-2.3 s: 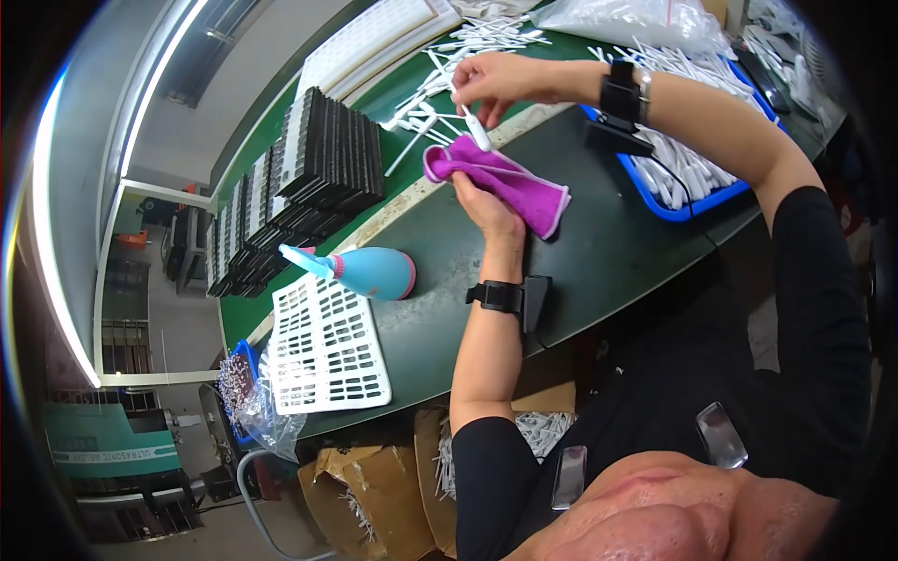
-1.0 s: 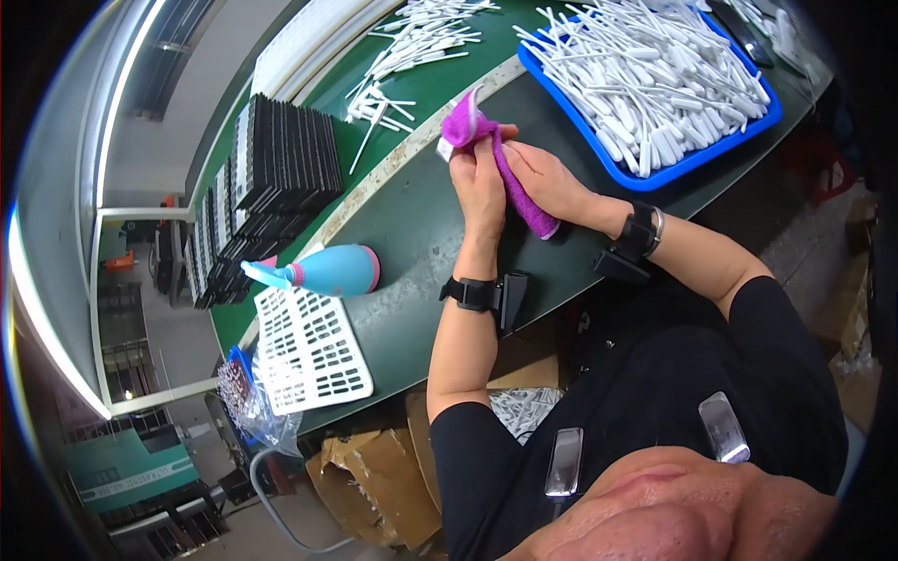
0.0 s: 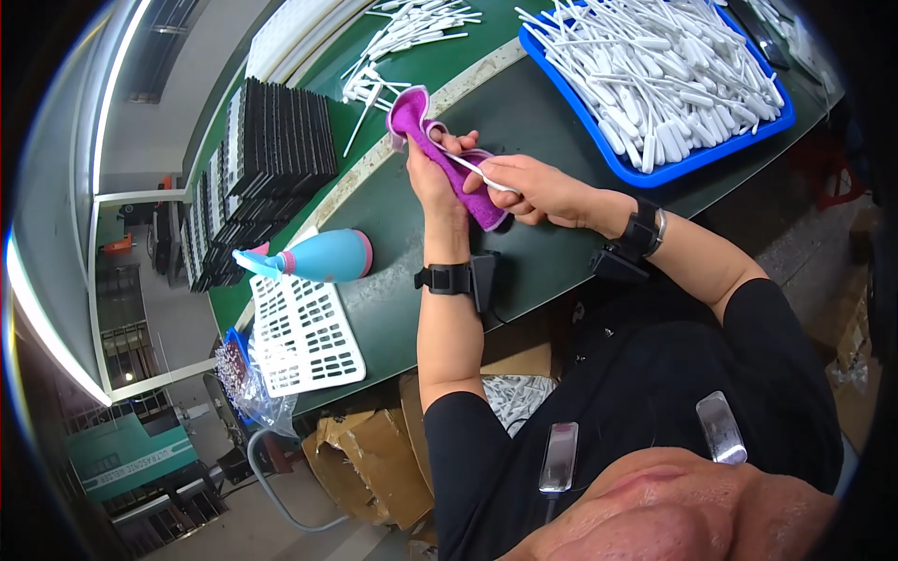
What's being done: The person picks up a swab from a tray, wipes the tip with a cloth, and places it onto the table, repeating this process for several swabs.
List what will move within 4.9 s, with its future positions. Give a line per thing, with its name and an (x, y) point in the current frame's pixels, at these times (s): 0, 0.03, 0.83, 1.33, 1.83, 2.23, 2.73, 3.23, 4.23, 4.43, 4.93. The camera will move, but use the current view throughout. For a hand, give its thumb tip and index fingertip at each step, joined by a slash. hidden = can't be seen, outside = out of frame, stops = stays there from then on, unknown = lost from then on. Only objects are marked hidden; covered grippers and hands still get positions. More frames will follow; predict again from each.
purple cloth: (446, 161) (446, 161) (452, 150) (456, 162) (459, 166) (457, 156) (459, 151) (450, 154) (433, 170) (485, 142) (534, 186)
white swab: (470, 167) (472, 168) (461, 126) hidden hidden hidden hidden hidden hidden hidden hidden
white swab: (361, 121) (361, 121) (361, 121) (361, 121) (361, 121) (361, 121) (358, 119) (402, 64) (467, 165) (489, 138) (534, 127)
left hand: (412, 132)/(438, 135) (410, 132)/(435, 135) (410, 128)/(439, 123) (405, 129)/(434, 127) (408, 134)/(441, 128) (397, 136)/(437, 121) (394, 143)/(441, 124) (386, 141)/(428, 123) (383, 141)/(420, 128) (461, 114)/(506, 134) (519, 153)/(531, 182)
right hand: (487, 171)/(476, 193) (487, 171)/(476, 192) (497, 151)/(477, 166) (744, 42)/(740, 32) (735, 44)/(730, 35) outside (382, 96)/(377, 93) (432, 60)/(439, 77) (491, 169)/(487, 187) (504, 139)/(497, 154) (564, 81)/(529, 90)

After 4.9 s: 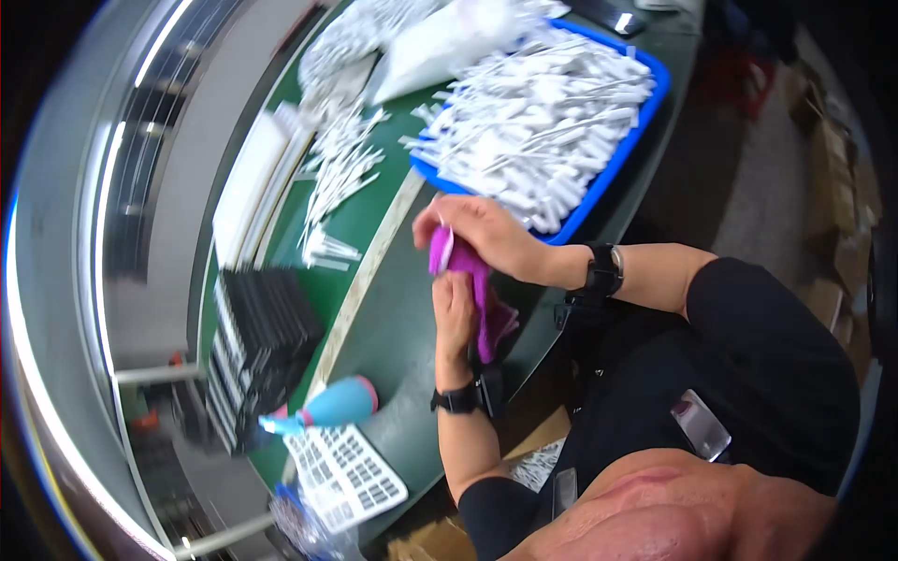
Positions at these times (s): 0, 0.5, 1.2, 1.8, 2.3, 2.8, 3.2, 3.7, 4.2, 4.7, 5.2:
purple cloth: (474, 288) (465, 285) (438, 270) (433, 270) (441, 269) (447, 261) (416, 280) (407, 282) (409, 279) (413, 273) (419, 276)
white swab: (448, 244) (467, 231) (618, 19) hidden hidden hidden hidden hidden hidden hidden hidden
white swab: hidden hidden hidden hidden hidden (345, 210) (348, 238) (405, 262) (408, 248) (406, 245) outside
left hand: (449, 268)/(472, 284) (426, 258)/(464, 253) (397, 254)/(436, 268) (386, 266)/(422, 251) (400, 261)/(434, 247) (401, 252)/(438, 242) (367, 279)/(389, 259) (368, 281)/(393, 254) (367, 279)/(393, 245) (368, 274)/(389, 239) (368, 274)/(393, 245)
right hand: (449, 198)/(429, 216) (476, 216)/(461, 225) outside/(597, 1) (430, 82)/(435, 82) (336, 221)/(329, 228) (344, 198)/(338, 195) (347, 238)/(353, 236) (430, 266)/(423, 271) (434, 259)/(427, 265) (436, 257)/(431, 262) outside

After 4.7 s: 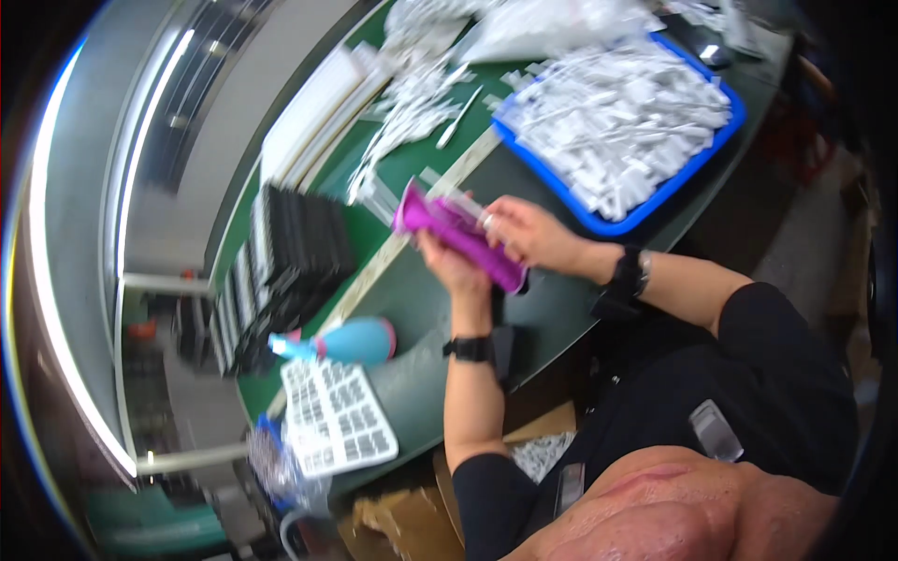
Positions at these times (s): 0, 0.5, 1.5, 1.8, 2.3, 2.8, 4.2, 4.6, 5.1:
purple cloth: (460, 236) (466, 240) (497, 233) (490, 235) (475, 241) (466, 235) (512, 249) (507, 245) (514, 261)
white swab: (463, 205) outside hidden hidden hidden hidden hidden hidden hidden
white swab: (378, 195) (378, 195) (378, 195) (361, 195) (410, 219) (463, 210) (495, 178) (502, 175) (506, 194)
left hand: (416, 227)/(444, 198) (416, 226)/(447, 204) (455, 209)/(494, 206) (448, 208)/(488, 206) (430, 211)/(467, 207) (428, 215)/(466, 197) (486, 217)/(513, 242) (492, 206)/(525, 218) (502, 211)/(521, 203)
right hand: (490, 222)/(483, 227) outside (380, 177)/(372, 181) (384, 172)/(380, 168) (445, 200)/(463, 220) (488, 215)/(488, 228) (500, 187)/(491, 191) (511, 165)/(501, 176) (500, 169)/(508, 178)

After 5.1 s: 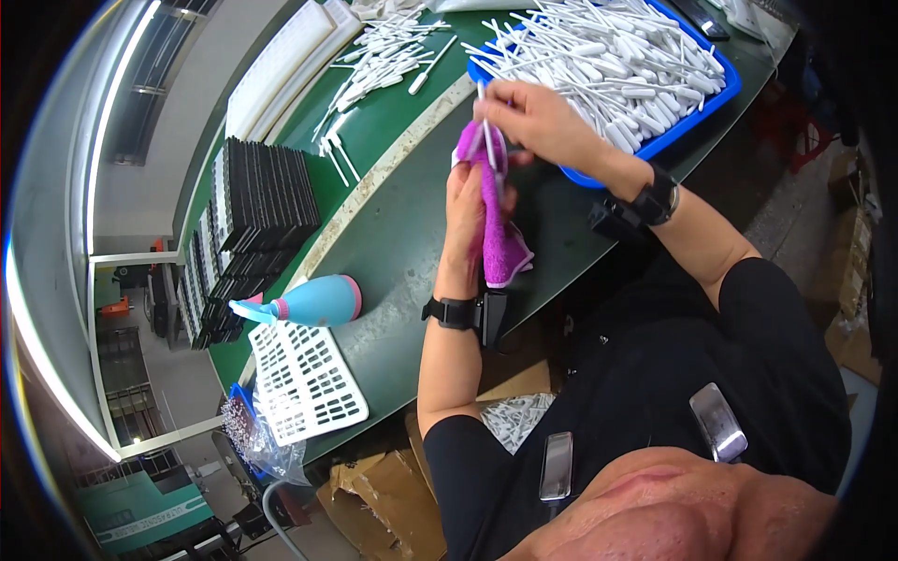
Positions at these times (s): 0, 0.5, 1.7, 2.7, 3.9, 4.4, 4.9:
purple cloth: (492, 208) (518, 209) (472, 210) (458, 205) stops
white swab: (487, 129) (505, 106) outside hidden hidden hidden hidden
white swab: (344, 156) (344, 156) (344, 156) (344, 156) (335, 98) (452, 152) (457, 143)
left hand: (481, 154)/(502, 147) (512, 151)/(517, 147) (453, 167)/(468, 180) (409, 173)/(458, 174) (387, 177)/(436, 159) (389, 172)/(443, 166) (388, 175)/(442, 166)
right hand: (481, 107)/(489, 119) (502, 59)/(500, 74) outside (506, 31)/(523, 20) (355, 100)/(350, 106) (476, 164)/(458, 177) (483, 157)/(463, 172)

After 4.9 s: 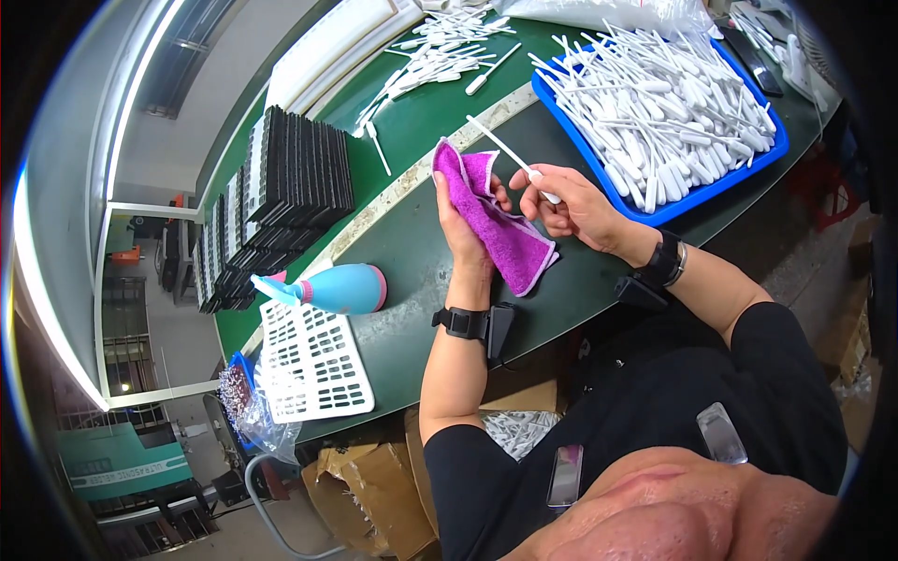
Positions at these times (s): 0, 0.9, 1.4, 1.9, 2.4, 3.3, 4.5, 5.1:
purple cloth: (494, 217) (498, 221) (521, 235) (485, 202) (542, 212) (509, 215) (528, 239) (523, 211)
white swab: (515, 158) (465, 183) (506, 187) (543, 181) (567, 151) (557, 151) hidden hidden
left hand: (435, 175)/(491, 175) (449, 170)/(500, 179) (497, 172)/(530, 209) (430, 172)/(485, 153) (541, 204)/(538, 197) (493, 187)/(507, 193) (510, 185)/(523, 215) (475, 166)/(512, 167)
right hand: (536, 176)/(513, 186) (541, 168)/(522, 174) (547, 160)/(526, 162) (553, 155)/(545, 172) (566, 147)/(555, 156) (571, 137)/(551, 147) (718, 47)/(722, 55) (481, 63)/(476, 57)

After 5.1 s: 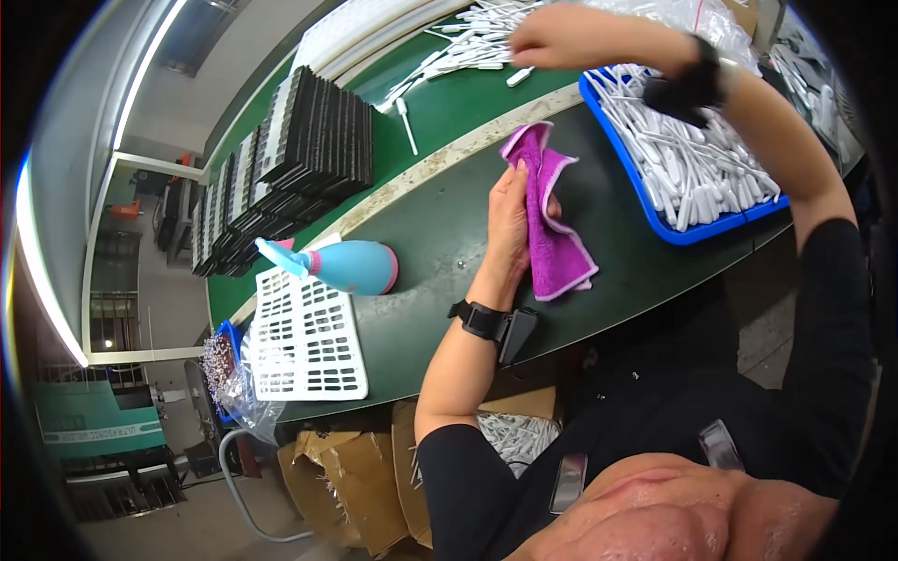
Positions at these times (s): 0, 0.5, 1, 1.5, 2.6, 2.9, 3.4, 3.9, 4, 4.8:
purple cloth: (549, 215) (530, 219) (525, 216) (518, 208) (534, 186) (547, 210) (551, 230) (561, 240) (558, 231) (547, 225)
white swab: (407, 126) (413, 132) (447, 100) (526, 149) (505, 156) (540, 146) (601, 153) (603, 183) (632, 170) hidden
left hand: (507, 162)/(542, 169) (492, 163)/(527, 182) (481, 160)/(521, 162) (470, 165)/(514, 160) (524, 173)/(556, 189) (539, 179)/(549, 183) (545, 183)/(564, 195) (525, 187)/(553, 203) (522, 179)/(550, 198) (522, 178)/(545, 205)
right hand: (528, 60)/(521, 54) (408, 114)/(396, 115) (458, 97)/(453, 113) (551, 179)/(536, 182) (547, 190)/(536, 192) (576, 153)/(555, 149) (604, 140)/(573, 150) (593, 192)/(577, 182) (630, 163)/(611, 158) (734, 79)/(740, 76)

